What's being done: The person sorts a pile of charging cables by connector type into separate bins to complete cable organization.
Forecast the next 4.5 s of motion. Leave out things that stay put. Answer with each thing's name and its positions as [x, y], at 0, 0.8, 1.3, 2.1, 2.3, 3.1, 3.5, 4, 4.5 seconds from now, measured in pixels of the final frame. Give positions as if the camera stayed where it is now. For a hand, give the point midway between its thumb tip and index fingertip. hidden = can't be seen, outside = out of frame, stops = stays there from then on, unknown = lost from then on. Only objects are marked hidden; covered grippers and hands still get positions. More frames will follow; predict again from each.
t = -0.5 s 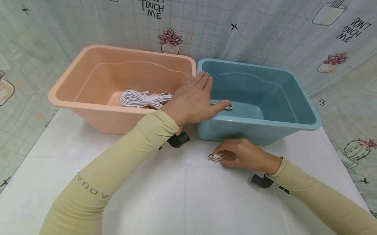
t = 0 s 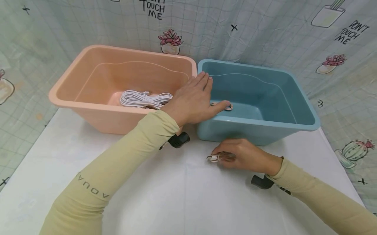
small coiled white charging cable: [220, 158] [220, 158] [224, 155] [229, 149] [232, 147] [244, 125] [246, 109] [242, 96] [239, 82]
right hand: [216, 160] [216, 161] [219, 158] [223, 154] [224, 150] [236, 128] [239, 110] [238, 98] [236, 83]

